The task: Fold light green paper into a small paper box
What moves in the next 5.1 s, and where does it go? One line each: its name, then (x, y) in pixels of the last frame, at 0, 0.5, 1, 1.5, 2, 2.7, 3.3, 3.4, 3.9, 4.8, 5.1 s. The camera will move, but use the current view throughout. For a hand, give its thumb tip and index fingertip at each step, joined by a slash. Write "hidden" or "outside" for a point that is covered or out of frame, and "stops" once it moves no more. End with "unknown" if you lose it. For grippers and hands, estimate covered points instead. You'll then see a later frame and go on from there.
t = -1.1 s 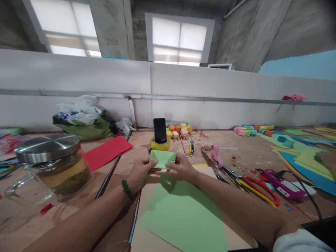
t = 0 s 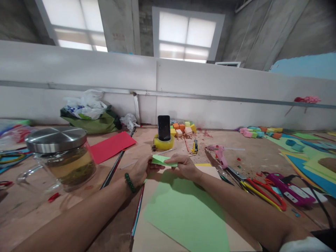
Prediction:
left hand: (156, 156)/(159, 158) (163, 157)/(163, 160) (163, 158)/(163, 159) (164, 159)/(162, 159) (163, 160)/(162, 160) (157, 155)/(161, 160) (164, 158)/(162, 163) (165, 158)/(162, 163) (162, 160)/(164, 161) (166, 162)/(163, 165) (167, 169)/(164, 165)
right hand: (171, 167)/(165, 163) (171, 162)/(166, 158) (169, 162)/(166, 154) (168, 163)/(166, 152) (169, 163)/(165, 157) (170, 167)/(167, 165) (172, 168)/(167, 167) (172, 167)/(168, 167) (174, 163)/(169, 163) (175, 168)/(169, 168) (173, 170)/(166, 169)

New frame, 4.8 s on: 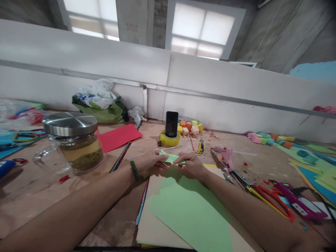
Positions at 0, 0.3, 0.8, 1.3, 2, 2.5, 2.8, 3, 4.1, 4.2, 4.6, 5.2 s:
small folded light green paper: (171, 158) (169, 160) (172, 159) (171, 157) (173, 151) (172, 153) (172, 153) (172, 154) (169, 162) (168, 164) (172, 162) (171, 163)
left hand: (173, 158)/(169, 160) (174, 165)/(171, 161) (174, 162)/(170, 159) (175, 162)/(173, 154) (173, 152)/(171, 154) (174, 152)/(171, 155) (175, 152)/(171, 155) (173, 151)/(170, 156) (177, 160)/(170, 170) stops
right hand: (181, 164)/(175, 164) (178, 167)/(171, 164) (181, 160)/(174, 152) (175, 160)/(173, 152) (177, 155)/(177, 148) (177, 157)/(176, 149) (177, 157)/(176, 149) (177, 157)/(176, 149) (175, 165)/(173, 152) (174, 167)/(171, 154) (177, 157)/(175, 150) (174, 159)/(172, 153)

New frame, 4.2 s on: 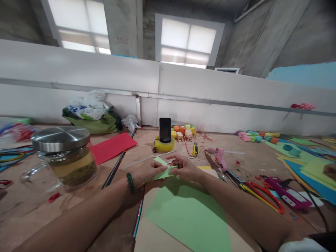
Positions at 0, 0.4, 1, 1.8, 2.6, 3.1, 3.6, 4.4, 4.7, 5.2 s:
small folded light green paper: (163, 170) (167, 168) (167, 169) (167, 173) (170, 178) (169, 178) (170, 176) (174, 177) (171, 177) (169, 179)
left hand: (172, 166)/(164, 177) (172, 165)/(166, 175) (173, 167)/(165, 175) (168, 177)/(169, 169) (166, 183)/(163, 190) (165, 183)/(164, 187) (165, 182)/(166, 188) (164, 182)/(164, 187) (166, 182)/(166, 186) (164, 191)/(166, 191)
right hand: (169, 173)/(166, 160) (172, 163)/(170, 156) (169, 165)/(167, 158) (170, 170)/(167, 164) (175, 174)/(173, 173) (168, 176)/(173, 176) (172, 176)/(176, 172) (172, 168)/(177, 167) (169, 177)/(172, 175) (164, 178)/(173, 174)

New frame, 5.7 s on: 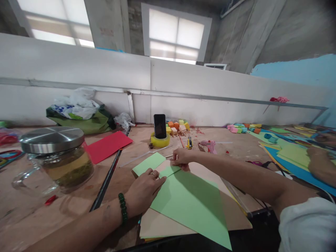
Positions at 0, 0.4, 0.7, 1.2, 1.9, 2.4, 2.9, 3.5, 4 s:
right hand: (172, 167)/(174, 163) (162, 167)/(166, 165) (165, 171)/(167, 167) (163, 171)/(164, 168) (171, 167)/(172, 163) (179, 169)/(180, 167) (166, 171)/(169, 168) (175, 174)/(177, 170) (157, 174)/(163, 173)

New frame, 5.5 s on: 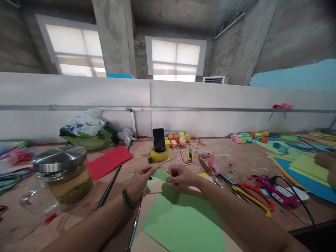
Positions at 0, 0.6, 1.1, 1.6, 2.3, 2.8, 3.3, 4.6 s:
small folded light green paper: (161, 176) (163, 172) (162, 177) (161, 175) (167, 191) (169, 192) stops
left hand: (159, 167)/(159, 172) (159, 168)/(158, 176) (157, 167)/(158, 173) (166, 177)/(167, 176) (166, 188)/(168, 189) (162, 198)/(163, 202) (161, 200)/(160, 206) (159, 203)/(160, 207)
right hand: (165, 182)/(171, 177) (166, 172)/(169, 174) (165, 177)/(169, 180) (166, 177)/(168, 183) (169, 182)/(167, 180) (168, 188)/(173, 184) (175, 183)/(174, 181) (175, 188)/(177, 179)

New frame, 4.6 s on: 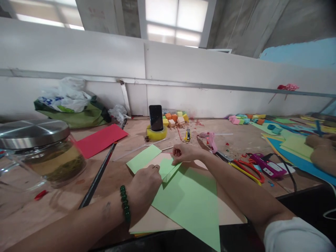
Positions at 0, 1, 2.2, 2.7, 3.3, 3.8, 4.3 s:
small folded light green paper: (169, 170) (163, 158) (163, 159) (161, 155) (154, 153) (159, 154) (161, 144)
left hand: (157, 179)/(157, 182) (151, 160)/(153, 161) (163, 155)/(164, 156) (160, 159)/(160, 157) (159, 153)/(158, 151) (160, 153)/(161, 151) (158, 157)/(160, 146)
right hand: (172, 165)/(175, 157) (167, 154)/(166, 144) (164, 152)/(162, 142) (166, 151)/(165, 134) (169, 156)/(159, 143) (167, 158)/(159, 159) (167, 150)/(165, 148)

